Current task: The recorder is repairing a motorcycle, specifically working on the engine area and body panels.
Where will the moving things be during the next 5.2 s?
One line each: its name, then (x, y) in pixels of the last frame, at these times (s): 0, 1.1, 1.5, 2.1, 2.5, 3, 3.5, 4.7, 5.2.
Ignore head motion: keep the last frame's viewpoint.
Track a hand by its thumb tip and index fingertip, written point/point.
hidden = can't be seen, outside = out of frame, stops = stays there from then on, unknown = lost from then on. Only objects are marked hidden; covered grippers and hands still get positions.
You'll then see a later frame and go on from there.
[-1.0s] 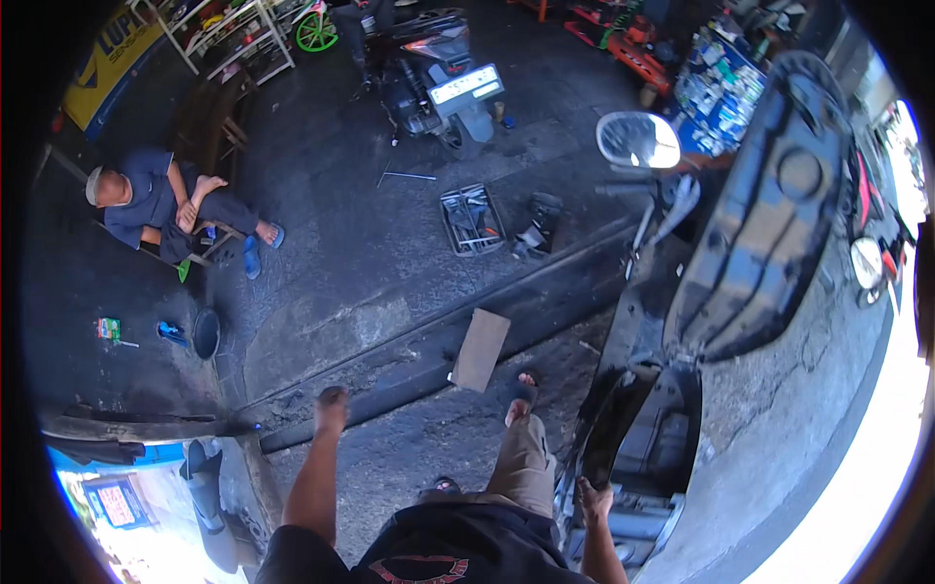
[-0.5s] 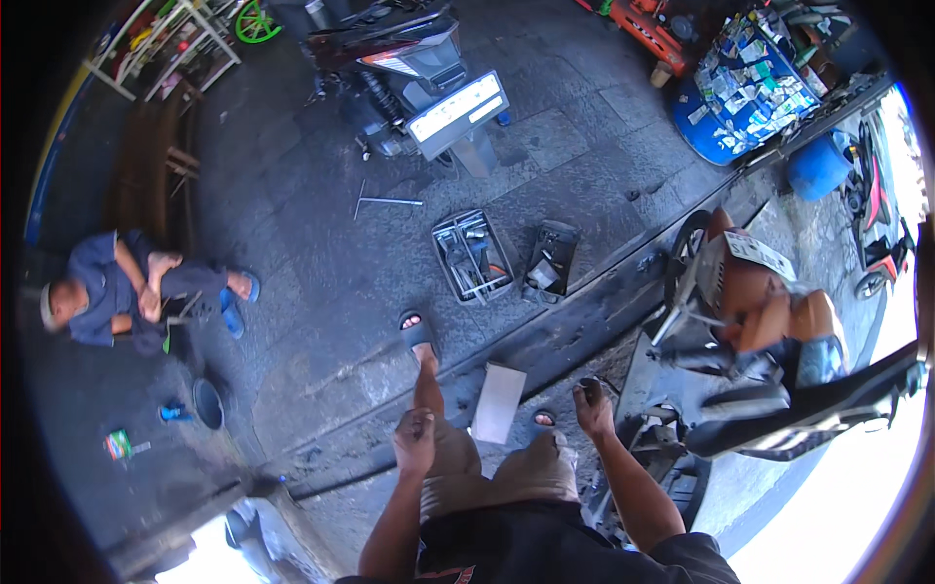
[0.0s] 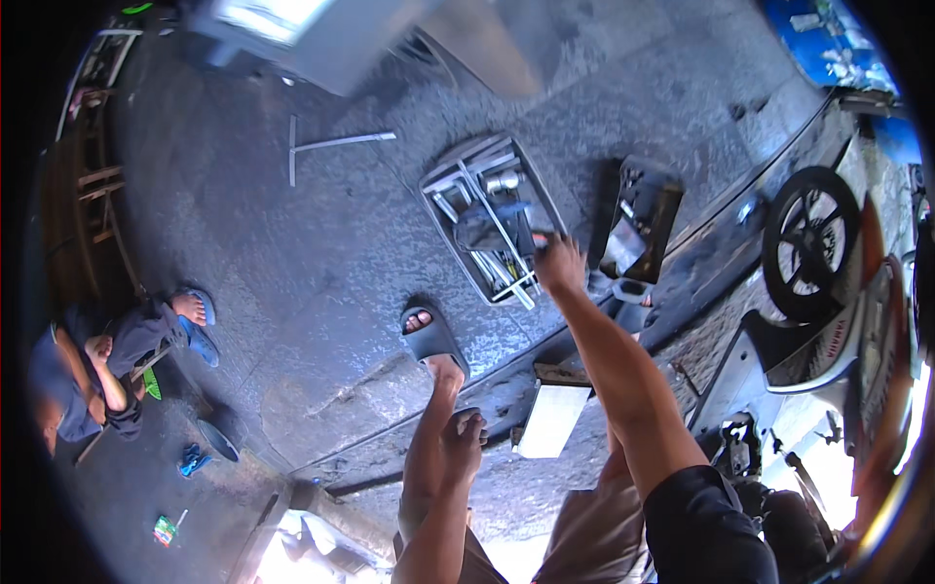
dark blue-grey rag: (489, 228) (515, 343) (477, 352) (484, 235) stops
left hand: (478, 419)/(480, 416) (499, 336)/(514, 336) (464, 323)/(468, 332) (511, 370)/(507, 382) (534, 402)/(535, 417) (532, 406)/(533, 420) (536, 408)/(536, 423) (539, 398)/(539, 411) (540, 296)/(564, 305)
right hand: (541, 246)/(547, 235) (511, 342)/(514, 335) (529, 382)/(533, 377) (623, 180)/(623, 177) (620, 194)/(626, 193) (646, 190)/(650, 199) (632, 183)/(635, 185) (617, 176)/(623, 179) (594, 281)/(591, 282)

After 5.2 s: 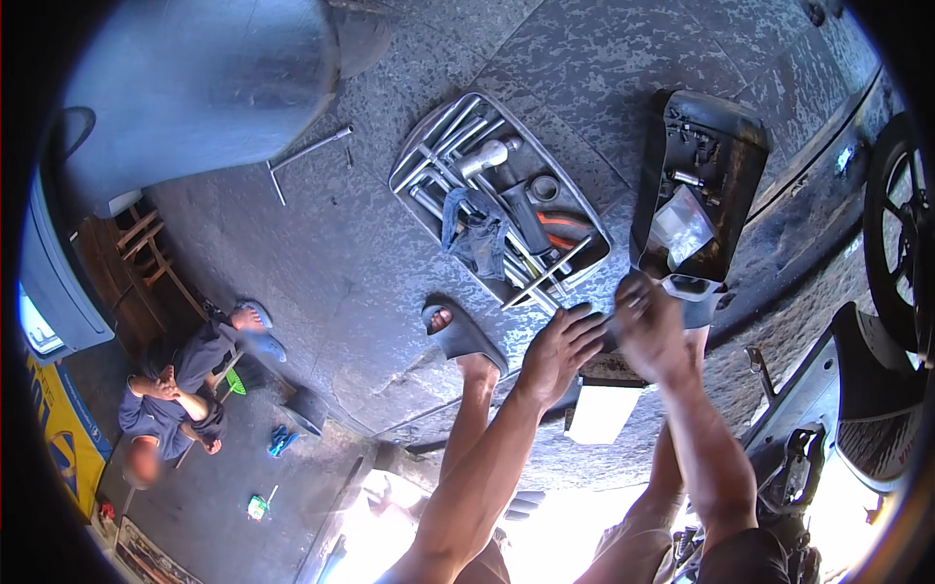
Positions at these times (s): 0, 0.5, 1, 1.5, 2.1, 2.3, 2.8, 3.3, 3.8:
dark blue-grey rag: (476, 234) (468, 235) (518, 374) (508, 339) (490, 408) (678, 491) hidden hidden hidden
left hand: (555, 311)/(593, 315) (497, 335)/(511, 351) (499, 370)/(518, 377) (474, 414)/(487, 422) (422, 502)/(424, 485) (292, 467)/(311, 457) (206, 370)/(211, 380) (281, 544)/(300, 560) unknown
right hand: (624, 297)/(621, 295) (493, 241)/(484, 205) (517, 390)/(529, 373) (484, 346)/(512, 333) (460, 425)/(480, 405) (572, 498)/(586, 473) outside/(549, 581) (603, 519)/(599, 511) (816, 380)/(805, 369)

